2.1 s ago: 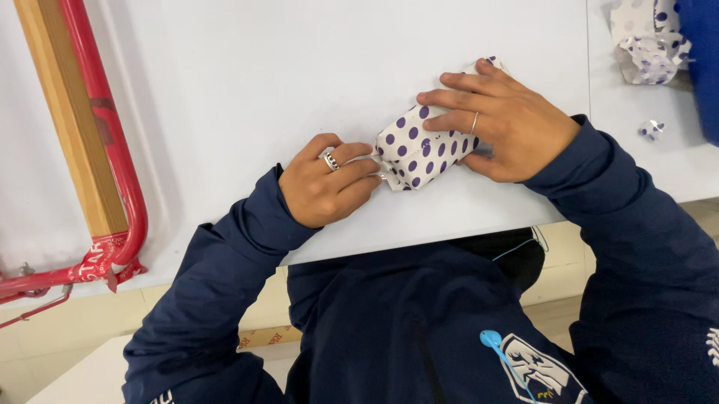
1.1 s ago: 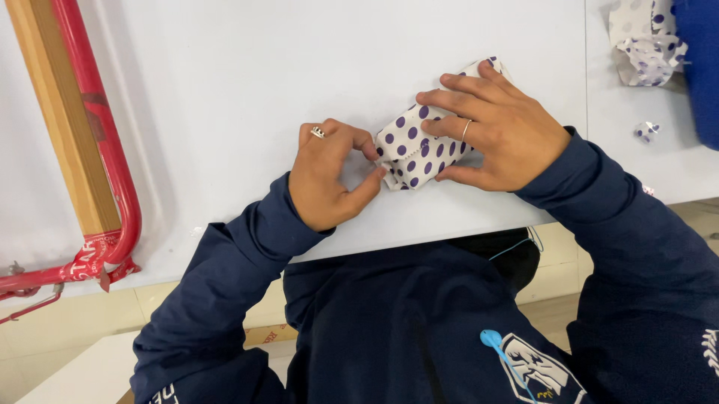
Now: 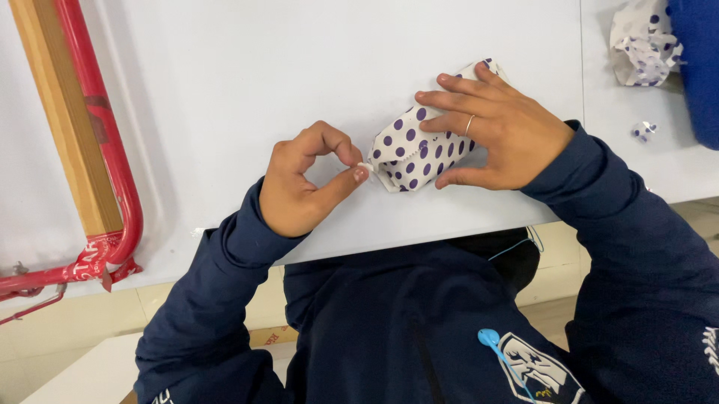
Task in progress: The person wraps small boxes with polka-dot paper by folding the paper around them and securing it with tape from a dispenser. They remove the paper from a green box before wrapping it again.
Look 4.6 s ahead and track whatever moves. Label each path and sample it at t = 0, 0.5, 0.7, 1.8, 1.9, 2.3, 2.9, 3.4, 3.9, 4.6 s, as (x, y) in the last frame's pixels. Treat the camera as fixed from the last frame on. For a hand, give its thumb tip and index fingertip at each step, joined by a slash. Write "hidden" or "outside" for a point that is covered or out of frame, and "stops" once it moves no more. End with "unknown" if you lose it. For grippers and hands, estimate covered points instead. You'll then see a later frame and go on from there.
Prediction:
polka-dot wrapping paper: (427, 135) (460, 120) (460, 120) (425, 109) (410, 100) (392, 102) (402, 106) (401, 103) (401, 104) (359, 145)
green Dinax cable box: hidden (439, 106) (439, 106) (413, 101) (399, 97) (387, 108) (394, 103) (394, 103) (394, 103) (373, 87)
left hand: (365, 167)/(350, 162) (450, 186)/(443, 179) (455, 179)/(452, 176) (359, 138)/(335, 89) (360, 161)/(320, 101) (361, 197)/(368, 187) (394, 198)/(386, 186) (392, 190)/(385, 184) (389, 195)/(391, 185) (385, 241)/(396, 206)
right hand: (441, 190)/(424, 128) (457, 183)/(456, 177) (524, 157)/(531, 137) (476, 172)/(479, 168) (500, 170)/(490, 157) (434, 216)/(412, 192) (410, 194)/(419, 182) (412, 209)/(410, 196) (408, 205)/(404, 186) (397, 169)/(397, 135)

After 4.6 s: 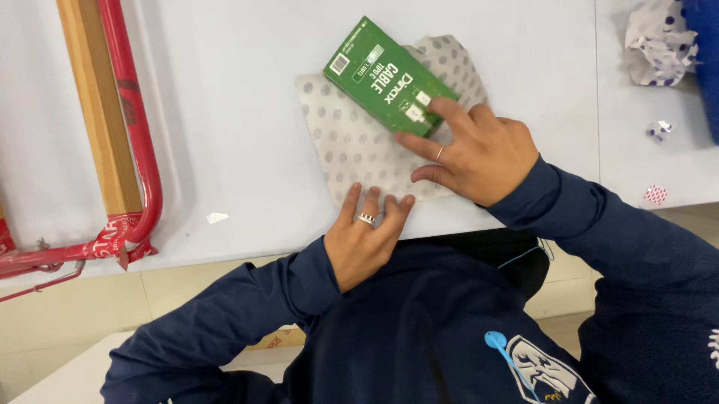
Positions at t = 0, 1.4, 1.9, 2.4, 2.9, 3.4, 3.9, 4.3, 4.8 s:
polka-dot wrapping paper: (376, 137) (229, 92) (237, 86) stops
green Dinax cable box: (392, 81) (435, 50) stops
polka-dot wrapping paper: hidden hidden hidden outside (400, 110) (416, 142) (417, 144) (404, 156) (412, 173)
left hand: (397, 236)/(409, 200) (301, 166)/(276, 121) (304, 186)/(271, 137) (312, 154)/(262, 99) (398, 165)/(361, 69) (441, 157)/(409, 122) (438, 159)/(402, 133) (445, 174)/(402, 137) (442, 181)/(395, 130)
right hand: (412, 162)/(414, 129) (282, 88)/(240, 28) unknown

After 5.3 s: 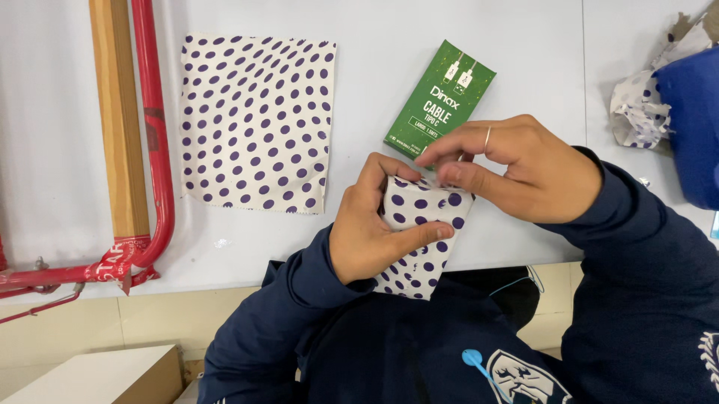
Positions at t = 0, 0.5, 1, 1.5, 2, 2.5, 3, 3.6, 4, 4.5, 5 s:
polka-dot wrapping paper: (420, 236) (418, 247) (414, 253) (413, 252) (413, 253) (406, 241) (409, 219) (435, 217) (431, 230) (428, 230) (421, 222)
left hand: (449, 230)/(410, 180) (446, 238)/(411, 188) (443, 242)/(410, 192) (441, 241)/(408, 191) (440, 243)/(406, 193) (430, 233)/(401, 185) (408, 185)/(391, 156) (428, 180)/(424, 144) (433, 187)/(432, 154) (429, 187)/(426, 160) (417, 175)/(411, 152)
right hand: (443, 179)/(420, 161) (439, 185)/(432, 186) (441, 191)/(433, 189) (440, 188)/(433, 187) (518, 131)/(511, 140) (650, 116)/(646, 109) (648, 137)/(636, 115) (450, 221)/(440, 201) (460, 208)/(442, 220) (467, 223)/(452, 231) (489, 234)/(476, 236)

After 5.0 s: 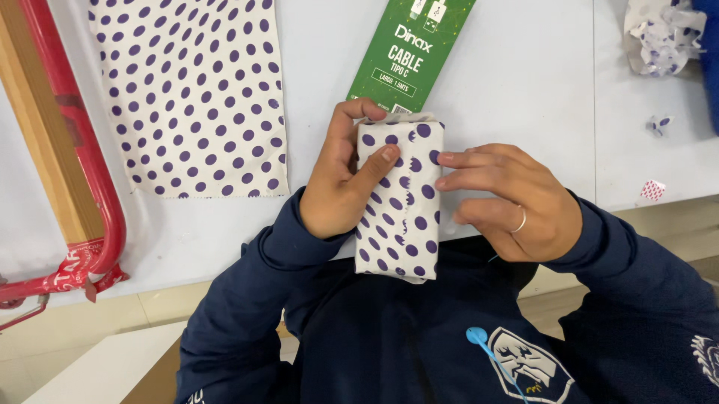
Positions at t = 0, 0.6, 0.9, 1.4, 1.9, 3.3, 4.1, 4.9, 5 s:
polka-dot wrapping paper: (399, 199) (397, 198) (411, 175) (438, 184) (446, 219) (439, 226) (445, 217) (449, 203) (448, 203)
green Dinax cable box: hidden hidden hidden hidden hidden (454, 245) (461, 231) (453, 194) (450, 191)
left hand: (390, 145)/(381, 118) (389, 147)/(374, 120) (373, 129)/(383, 119) (395, 170)/(396, 104) (447, 234)/(456, 186) (445, 226)/(449, 189) (447, 240)/(423, 187) (443, 222)/(394, 178) (441, 222)/(392, 170)
right hand: (477, 207)/(462, 211) (646, 49)/(674, 33) (660, 63)/(663, 28) (495, 228)/(488, 217) (476, 245)/(482, 211) (487, 244)/(484, 235) (477, 253)/(509, 224) (474, 230)/(508, 192) (476, 214)/(507, 199)

